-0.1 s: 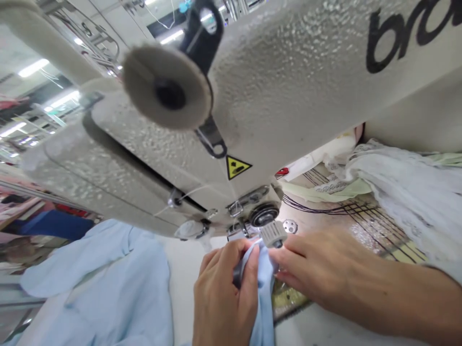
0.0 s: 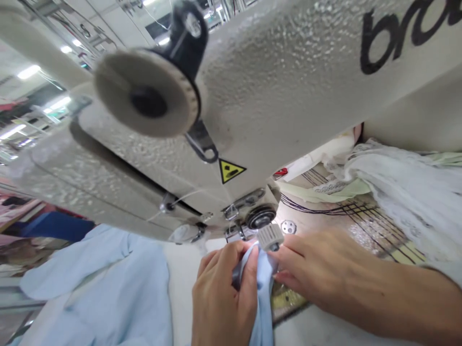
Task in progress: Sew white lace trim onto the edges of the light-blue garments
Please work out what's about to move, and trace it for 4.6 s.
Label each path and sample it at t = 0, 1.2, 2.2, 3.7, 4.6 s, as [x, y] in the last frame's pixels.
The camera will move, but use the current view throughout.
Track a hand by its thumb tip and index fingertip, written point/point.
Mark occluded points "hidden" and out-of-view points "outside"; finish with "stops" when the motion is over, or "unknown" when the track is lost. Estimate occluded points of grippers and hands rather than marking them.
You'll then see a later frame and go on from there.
light-blue garment: [137, 300] [138, 298] [113, 328] [134, 305] [136, 306]
right hand: [290, 275]/[292, 282] [288, 266]/[294, 280] [287, 250]/[285, 257] [285, 253]/[282, 253] [289, 252]/[296, 258]

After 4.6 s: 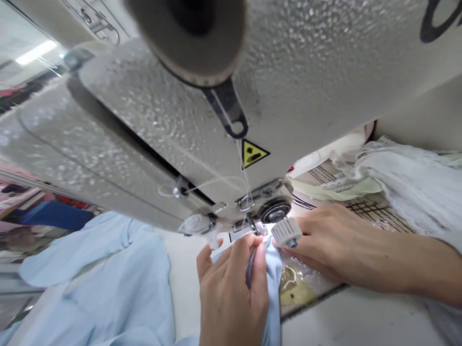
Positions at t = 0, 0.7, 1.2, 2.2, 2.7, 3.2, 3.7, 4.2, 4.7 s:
light-blue garment: [137, 298] [137, 299] [138, 295] [144, 294] [124, 316] [114, 321] [117, 314] [129, 299] [121, 302]
left hand: [258, 253]/[263, 248] [260, 262]/[264, 258] [264, 258]/[259, 267] [264, 275]/[274, 253] [269, 279]/[282, 260] [268, 283]/[281, 266] [266, 278]/[280, 262] [250, 254]/[262, 244] [253, 254]/[257, 240]
right hand: [295, 249]/[302, 256] [296, 245]/[303, 253] [299, 243]/[304, 254] [297, 243]/[308, 252] [293, 245]/[279, 243] [298, 240]/[275, 238] [292, 251]/[287, 251] [291, 246]/[284, 245] [294, 247]/[286, 247]

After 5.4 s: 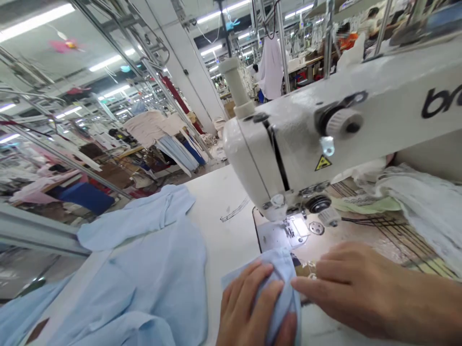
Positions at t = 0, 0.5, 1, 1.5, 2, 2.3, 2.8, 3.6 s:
light-blue garment: [159, 293] [161, 296] [173, 289] [167, 298] [163, 301] [162, 301] [168, 298] [170, 297]
left hand: [279, 301]/[280, 282] [253, 278]/[249, 276] [283, 297]/[283, 279] [272, 276]/[270, 288] [273, 276]/[268, 294] [291, 294]/[289, 310] [291, 298]/[296, 310] [288, 290]/[286, 293]
right hand: [314, 284]/[305, 288] [308, 298]/[300, 304] [296, 296]/[283, 295] [295, 300]/[303, 309] [296, 303]/[311, 313] [292, 303]/[295, 310] [292, 288]/[305, 310] [293, 302]/[318, 315]

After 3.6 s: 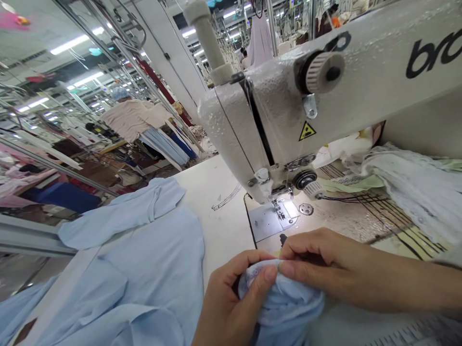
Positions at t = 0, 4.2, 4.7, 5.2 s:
light-blue garment: [155, 284] outside outside [221, 335]
left hand: [277, 267]/[277, 270] outside outside [161, 270]/[169, 261]

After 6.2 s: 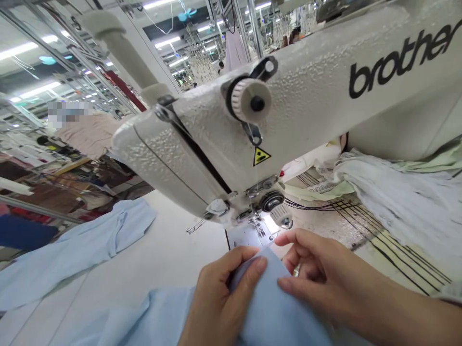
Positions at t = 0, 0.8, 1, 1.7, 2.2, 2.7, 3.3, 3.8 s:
light-blue garment: [256, 312] [256, 321] [256, 324] [269, 314] [248, 295] [268, 306] [264, 303] [264, 296]
left hand: [268, 261]/[267, 270] [267, 251]/[272, 271] [270, 253]/[275, 263] [259, 270]/[270, 259] [252, 241]/[257, 236] [260, 266]/[269, 254] [257, 265]/[265, 243] [252, 266]/[259, 241]
right hand: [289, 286]/[275, 255] [292, 289]/[268, 271] [304, 291]/[271, 270] [303, 281]/[278, 271] [277, 262]/[264, 245] [294, 269]/[278, 266] [292, 264]/[269, 250] [284, 261]/[266, 243]

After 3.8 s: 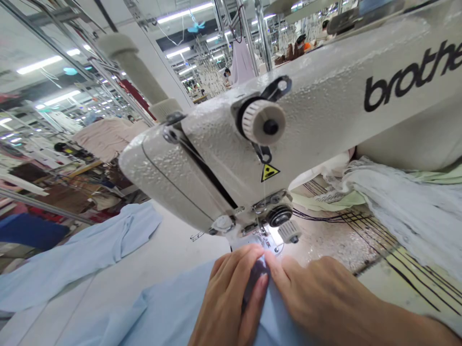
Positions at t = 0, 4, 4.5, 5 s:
light-blue garment: [271, 315] [209, 287] stops
right hand: [292, 277]/[273, 256] [338, 225]/[326, 222] [313, 226]/[305, 230] outside/[306, 322]

